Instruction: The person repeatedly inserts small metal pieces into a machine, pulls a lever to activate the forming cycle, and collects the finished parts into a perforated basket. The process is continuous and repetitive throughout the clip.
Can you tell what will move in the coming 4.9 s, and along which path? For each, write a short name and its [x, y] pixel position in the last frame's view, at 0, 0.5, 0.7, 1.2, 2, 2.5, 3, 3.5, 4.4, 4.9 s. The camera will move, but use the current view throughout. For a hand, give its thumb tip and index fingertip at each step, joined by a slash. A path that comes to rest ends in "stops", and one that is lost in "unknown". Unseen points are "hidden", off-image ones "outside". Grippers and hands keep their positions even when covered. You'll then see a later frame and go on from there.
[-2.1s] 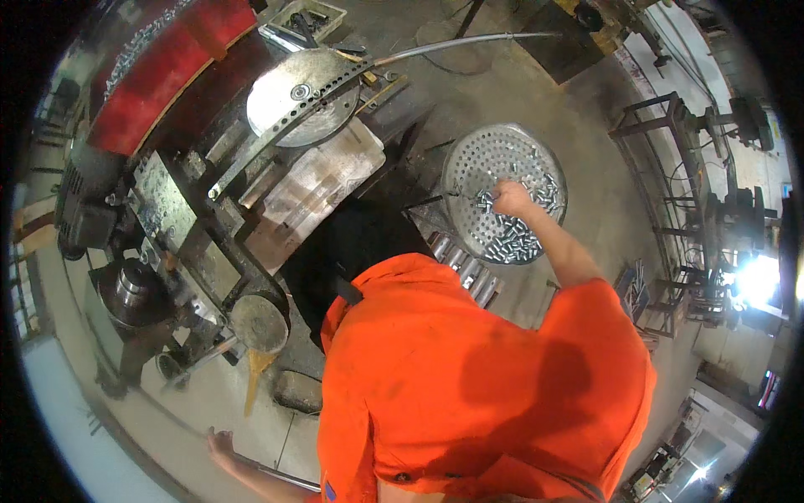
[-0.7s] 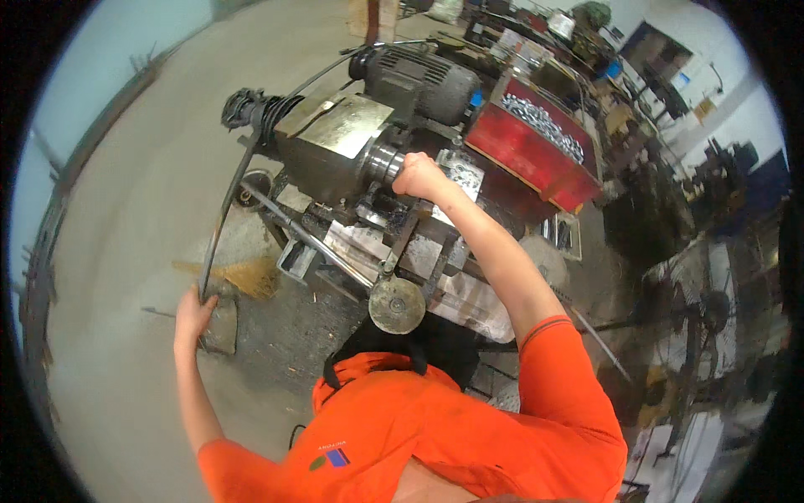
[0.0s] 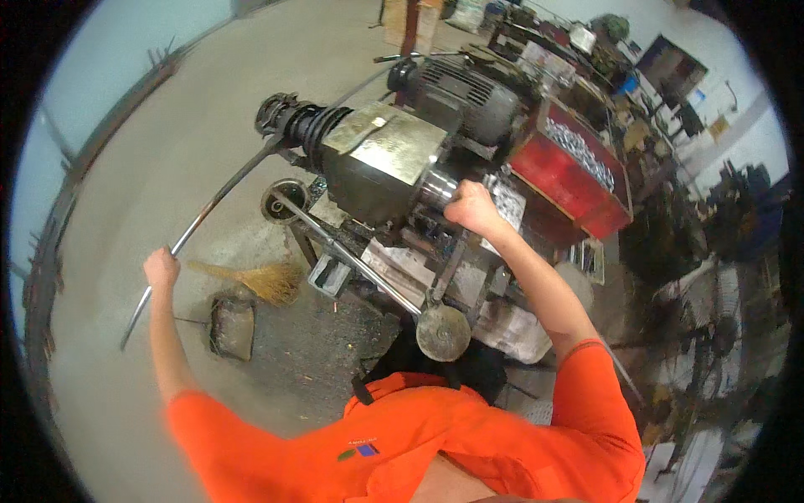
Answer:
long steel clamping lever: [201, 218] [231, 249] [231, 249] [231, 249] [231, 249] [231, 249] [231, 249] [210, 238] [259, 219] [241, 208]
feed lever with disc and perforated link: [621, 371] [621, 371] [627, 369] [577, 389] [578, 386] [624, 366] stops
left hand: [170, 258]/[167, 256] [302, 275]/[299, 269] [297, 266]/[293, 260] [267, 295]/[263, 291] [272, 296]/[268, 290] [327, 275]/[313, 280] [290, 272]/[280, 263] [196, 265]/[181, 274] [243, 266]/[239, 262] [223, 249]/[221, 247]
right hand: [455, 209]/[458, 204] [565, 316]/[567, 303] [590, 332]/[598, 317] [566, 398]/[575, 393] [568, 395]/[579, 390] [582, 364]/[596, 352] [527, 245]/[527, 223] [448, 211]/[452, 205] [595, 195]/[602, 170] [528, 436]/[528, 438]

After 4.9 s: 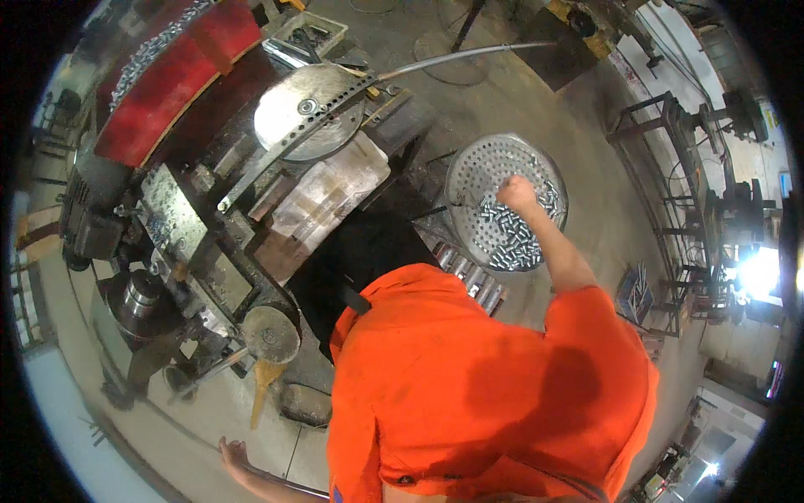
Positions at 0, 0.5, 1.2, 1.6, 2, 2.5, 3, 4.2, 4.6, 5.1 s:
long steel clamping lever: [188, 430] [188, 436] [209, 437] [220, 442] [219, 442] [201, 454] [219, 468] stops
feed lever with disc and perforated link: [459, 54] [459, 54] [459, 54] [459, 54] [459, 54] [459, 54] [459, 54] [411, 188] [453, 106] [459, 59]
small metal piece: hidden [466, 199] [238, 192] [158, 260] [157, 259] [159, 252] [163, 263] stops
left hand: [222, 441]/[223, 437] [224, 442]/[222, 438] [237, 437]/[236, 439] [272, 449]/[268, 457] [269, 449]/[268, 456] [238, 476]/[234, 478] [253, 361]/[242, 361] [192, 379]/[198, 375] [194, 374]/[204, 373] [244, 354]/[239, 364]
right hand: [499, 188]/[502, 187] [471, 198]/[477, 192] [260, 209]/[242, 207] [160, 271]/[159, 259] [158, 272]/[157, 259] [161, 269]/[159, 263] [320, 156]/[304, 142] [446, 216]/[443, 207] [479, 114]/[483, 99] [431, 140]/[427, 107]

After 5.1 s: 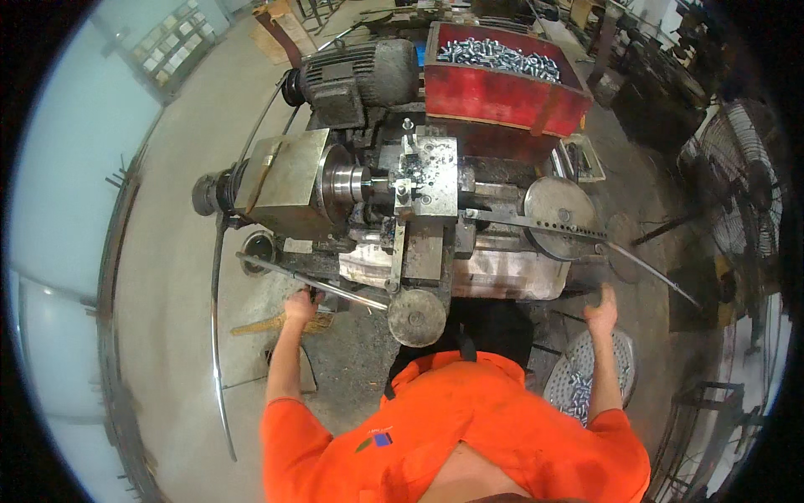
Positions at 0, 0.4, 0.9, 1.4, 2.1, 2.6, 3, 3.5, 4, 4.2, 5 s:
long steel clamping lever: [215, 327] [215, 327] [215, 327] [213, 321] [233, 306] [214, 281] [211, 293] [237, 353] stops
small metal piece: hidden hidden hidden hidden hidden hidden hidden [530, 278] [410, 282] [404, 280] [377, 178]
left hand: [321, 295]/[307, 296] [325, 303]/[312, 301] [210, 308]/[206, 307] [219, 335]/[214, 349] [245, 329]/[240, 330] [231, 313]/[229, 310] [228, 321]/[230, 322] [344, 271]/[353, 272] [391, 270]/[418, 291] [394, 272]/[406, 285] [230, 328]/[217, 317]
right hand: [591, 305]/[606, 281] [584, 287]/[587, 269] [389, 198]/[383, 184] [378, 202]/[379, 192] [509, 105]/[502, 69] [634, 338]/[636, 337] [596, 362]/[600, 364] [539, 304]/[528, 291] [428, 308]/[410, 295] [421, 313]/[404, 292] [386, 193]/[384, 186]

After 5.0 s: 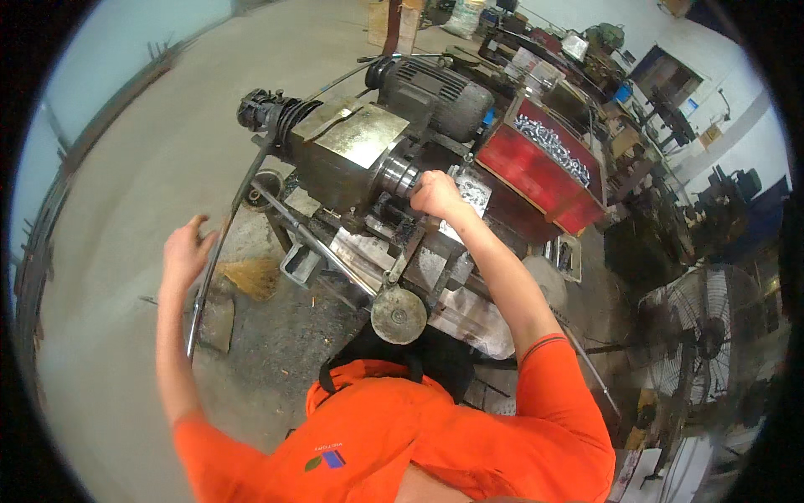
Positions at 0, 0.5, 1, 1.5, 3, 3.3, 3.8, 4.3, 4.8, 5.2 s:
long steel clamping lever: [211, 258] [212, 239] [181, 222] [181, 222] [181, 222] [181, 222] [181, 222] [176, 228] [217, 227] [205, 195]
small metal piece: [418, 185] [421, 188] [420, 189] [420, 189] [420, 189] [420, 189] [420, 189] [399, 182] hidden hidden
left hand: [216, 235]/[207, 218] [184, 289]/[181, 287] [194, 231]/[190, 220] [276, 259]/[277, 247] [278, 206]/[279, 216] [293, 262]/[279, 254] [296, 271]/[284, 264] [178, 228]/[170, 232] [218, 258]/[213, 255] [201, 231]/[202, 231]
right hand: [420, 200]/[419, 195] [421, 199]/[418, 195] [431, 214]/[426, 199] [570, 337]/[577, 322] [579, 373]/[601, 360] [530, 375]/[546, 361] [539, 326]/[544, 310] [404, 201]/[406, 191] [521, 177]/[526, 156] [571, 369]/[579, 359]

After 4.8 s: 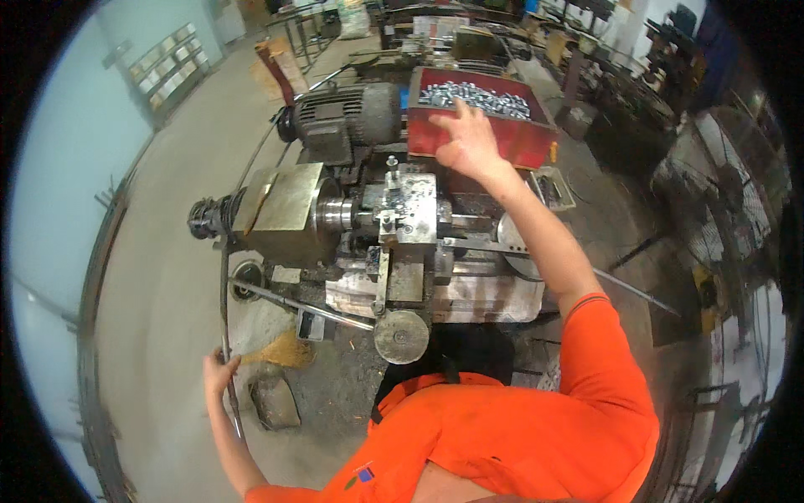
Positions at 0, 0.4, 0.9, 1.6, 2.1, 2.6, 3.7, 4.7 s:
long steel clamping lever: [225, 333] [197, 311] [189, 300] [231, 315] [225, 321] [197, 349] stops
small metal piece: hidden hidden hidden hidden hidden [412, 303] [360, 212] [368, 215]
left hand: [238, 359]/[234, 357] [215, 342]/[217, 341] [217, 336]/[213, 332] [238, 335]/[239, 338] [253, 332]/[244, 326] [404, 289]/[416, 299] [224, 376]/[213, 372] [225, 344]/[218, 342]
right hand: [442, 153]/[437, 129] [600, 297]/[603, 283] [568, 390]/[571, 390] [566, 383]/[572, 378] [575, 342]/[575, 343] [434, 320]/[416, 308] [370, 222]/[369, 217] [404, 232]/[394, 218]

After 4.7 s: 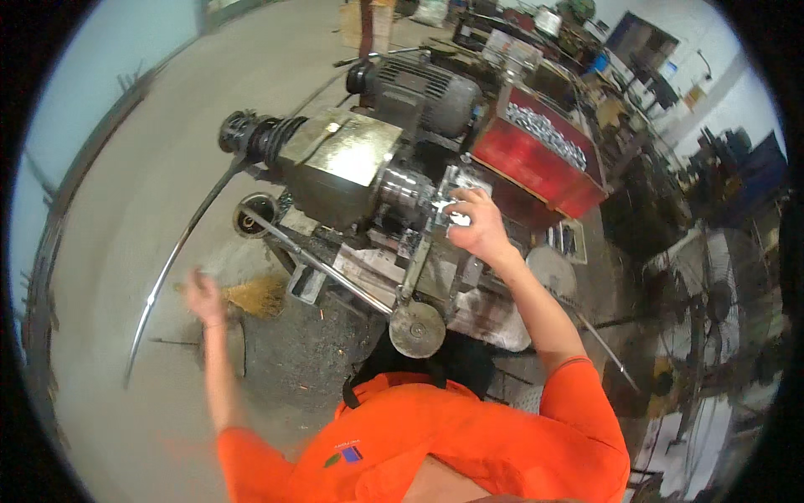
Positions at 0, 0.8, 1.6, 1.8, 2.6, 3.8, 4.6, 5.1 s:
long steel clamping lever: [170, 262] [170, 262] [170, 262] [170, 262] [170, 262] [187, 268] [220, 240] [202, 208]
feed lever with disc and perforated link: [605, 345] [601, 349] [540, 377] [569, 371] [620, 351] stops
small metal piece: [438, 201] [438, 201] [438, 201] [438, 201] [438, 201] [406, 192] hidden hidden
left hand: [210, 276]/[203, 270] [264, 235]/[261, 239] [279, 228]/[278, 231] [274, 232]/[274, 238] [309, 284]/[295, 287] [172, 285]/[181, 309] [224, 268]/[221, 271] [203, 257]/[199, 256]
right hand: [457, 229]/[452, 212] [593, 357]/[598, 355] [517, 402]/[518, 398] [559, 391]/[565, 390] [532, 375]/[538, 364] [400, 208]/[399, 197] [580, 264]/[585, 239] [533, 437]/[535, 438]

